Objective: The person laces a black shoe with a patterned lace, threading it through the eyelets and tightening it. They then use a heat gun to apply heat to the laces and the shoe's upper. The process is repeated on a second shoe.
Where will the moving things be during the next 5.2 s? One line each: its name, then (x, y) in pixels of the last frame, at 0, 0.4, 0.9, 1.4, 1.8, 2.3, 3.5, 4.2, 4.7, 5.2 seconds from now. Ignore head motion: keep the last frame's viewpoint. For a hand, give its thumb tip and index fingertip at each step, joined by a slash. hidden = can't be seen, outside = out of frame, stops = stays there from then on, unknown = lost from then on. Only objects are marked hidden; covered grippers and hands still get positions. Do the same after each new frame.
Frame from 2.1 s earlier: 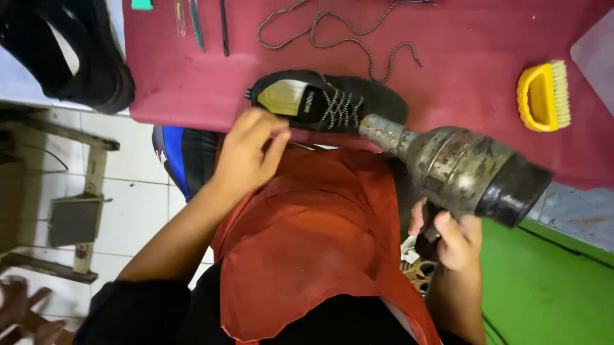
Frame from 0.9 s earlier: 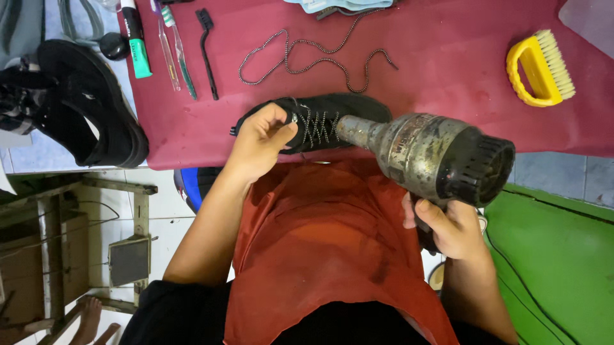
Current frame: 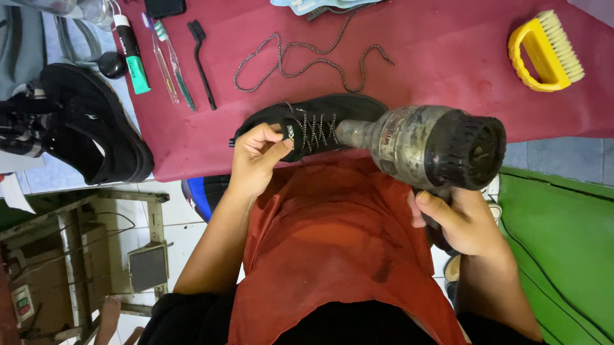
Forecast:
worn metal heat gun: (424, 147) (416, 140) (398, 138) (379, 128) (391, 141) (417, 126) (406, 113) (357, 76) (393, 133) (418, 135)
black shoe with patterned laces: (312, 127) (307, 127) (303, 128) (301, 131) (302, 127) (308, 128) (295, 132) (299, 142) (295, 128) (305, 130)
left hand: (290, 147)/(282, 151) (291, 149)/(277, 154) (293, 148)/(285, 149) (293, 149)/(286, 150) (294, 147)/(286, 150) (294, 149)/(281, 153) (297, 169)/(287, 169) (298, 175)/(289, 177) (294, 160)/(284, 161) (294, 154)/(282, 158)
right hand: (421, 199)/(413, 199) (414, 193)/(415, 216) (402, 194)/(402, 212) (388, 186)/(392, 211) (398, 196)/(404, 219) (415, 182)/(419, 210) (413, 182)/(404, 187) (372, 147)/(386, 165) (396, 195)/(403, 219) (419, 191)/(418, 213)

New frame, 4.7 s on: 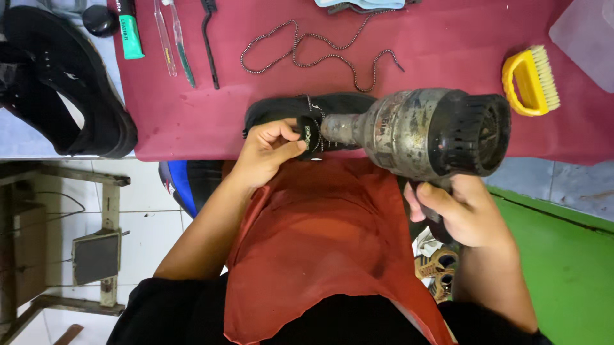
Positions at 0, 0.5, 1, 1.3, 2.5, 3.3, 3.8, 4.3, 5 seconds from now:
worn metal heat gun: (422, 134) (442, 139) (436, 147) (453, 162) (436, 51) stops
black shoe with patterned laces: (312, 119) (324, 122) (324, 121) (323, 122) (310, 119) (304, 120) (306, 121) (306, 122) (310, 117)
left hand: (305, 151)/(295, 151) (307, 145)/(295, 147) (303, 143)/(293, 141) (302, 143)/(292, 142) (310, 128)/(306, 129) (309, 128)/(307, 129) (309, 130)/(307, 128) stops
right hand: (422, 193)/(418, 217) (438, 191)/(428, 213) (424, 203)/(411, 191) (440, 208)/(423, 215) (335, 145)/(357, 103) (299, 176)/(317, 127) (321, 171)/(337, 137) (397, 139)/(396, 127) (307, 135)/(309, 94)

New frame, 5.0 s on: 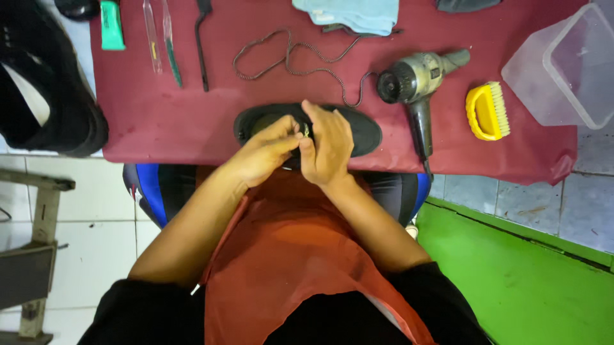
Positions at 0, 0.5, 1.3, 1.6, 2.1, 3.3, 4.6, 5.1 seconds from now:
black shoe with patterned laces: (307, 128) (317, 133) (280, 136) (151, 182) (26, 244) (15, 92) (11, 101) (11, 101)
black shoe without laces: (46, 81) (46, 81) (46, 81) (46, 81) (7, 58) (272, 141) (303, 125) (303, 125)
left hand: (300, 142)/(299, 143) (271, 141)/(277, 130) (182, 159)/(194, 145) (76, 236)/(123, 201) outside/(27, 273) outside/(19, 159) outside unknown
right hand: (305, 146)/(308, 107) (366, 166)/(369, 149) (366, 125)/(363, 116) (206, 117)/(199, 102) (56, 162)/(53, 132) (301, 219)/(317, 217) (381, 156)/(392, 138) (380, 156)/(390, 139)

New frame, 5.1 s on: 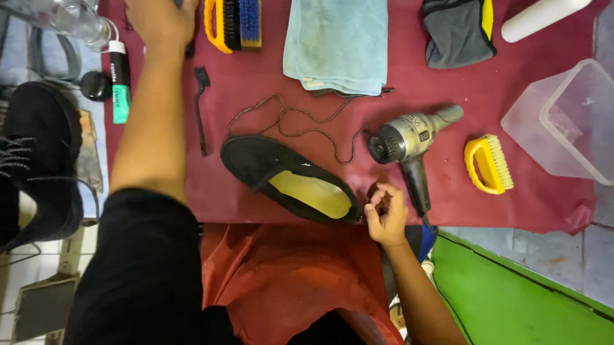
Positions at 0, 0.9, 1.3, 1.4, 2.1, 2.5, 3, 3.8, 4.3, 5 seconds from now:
black shoe without laces: (291, 179) (291, 179) (291, 179) (291, 179) (291, 179) (291, 179) (291, 179) (274, 176) (277, 167) (278, 171)
loose patterned shoelace: (297, 120) (311, 122) (362, 151) (350, 154) (343, 245) (330, 210) (263, 80) (289, 107) (318, 104) (318, 104)
right hand: (370, 210)/(381, 192) (366, 211)/(373, 195) (371, 202)/(381, 217) (376, 205)/(385, 220) (402, 254)/(401, 267) (570, 178)/(554, 201) outside (308, 193)/(294, 194) (281, 196)/(282, 196) (301, 204)/(287, 203)

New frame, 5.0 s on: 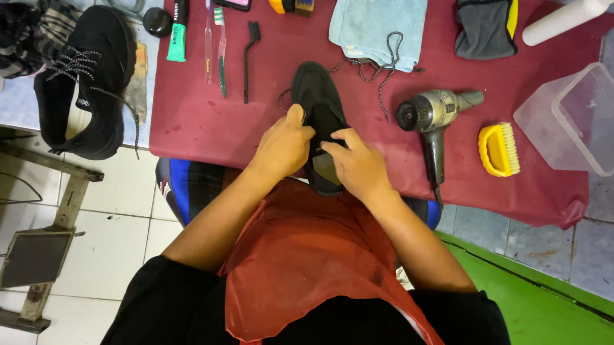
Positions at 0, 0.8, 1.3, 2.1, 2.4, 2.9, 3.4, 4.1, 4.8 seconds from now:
worn metal heat gun: (433, 110) (433, 110) (433, 113) (435, 199) (445, 197) (481, 199) (488, 208) (416, 202) (394, 161)
black shoe without laces: (321, 123) (322, 128) (322, 130) (324, 128) (325, 130) (325, 135) (326, 133) (320, 129) (323, 126)
left hand: (303, 143)/(311, 144) (315, 154)/(316, 132) (304, 148)/(297, 143) (304, 144)/(301, 149) (306, 142)/(300, 150) (340, 149)/(351, 139) (362, 136)/(349, 139) (317, 154)/(309, 148) (306, 155)/(306, 157)
right hand: (340, 154)/(326, 152) (351, 158)/(355, 145) (422, 153)/(450, 146) (414, 217)/(425, 203) (404, 214)/(423, 192) (434, 213)/(429, 222) (445, 222)/(436, 235) (399, 206)/(403, 211) (389, 203)/(384, 203)

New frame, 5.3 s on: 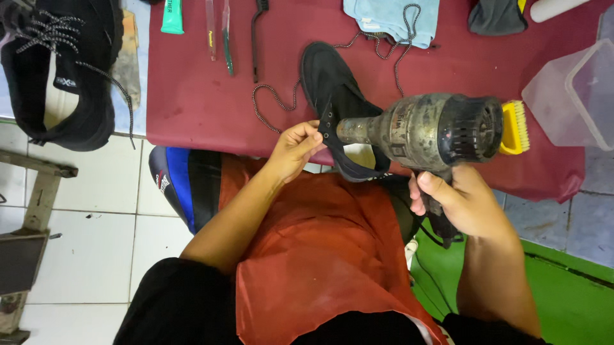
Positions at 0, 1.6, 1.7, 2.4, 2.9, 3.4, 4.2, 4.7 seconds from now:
worn metal heat gun: (427, 131) (441, 143) (450, 145) (449, 150) (432, 154) (426, 113) (414, 186) (430, 212)
right hand: (423, 179)/(418, 200) (440, 189)/(429, 208) (448, 188)/(433, 207) (445, 194)/(431, 212) (423, 195)/(411, 202) (422, 165)/(418, 185) (425, 175)/(402, 166) (449, 232)/(437, 226)

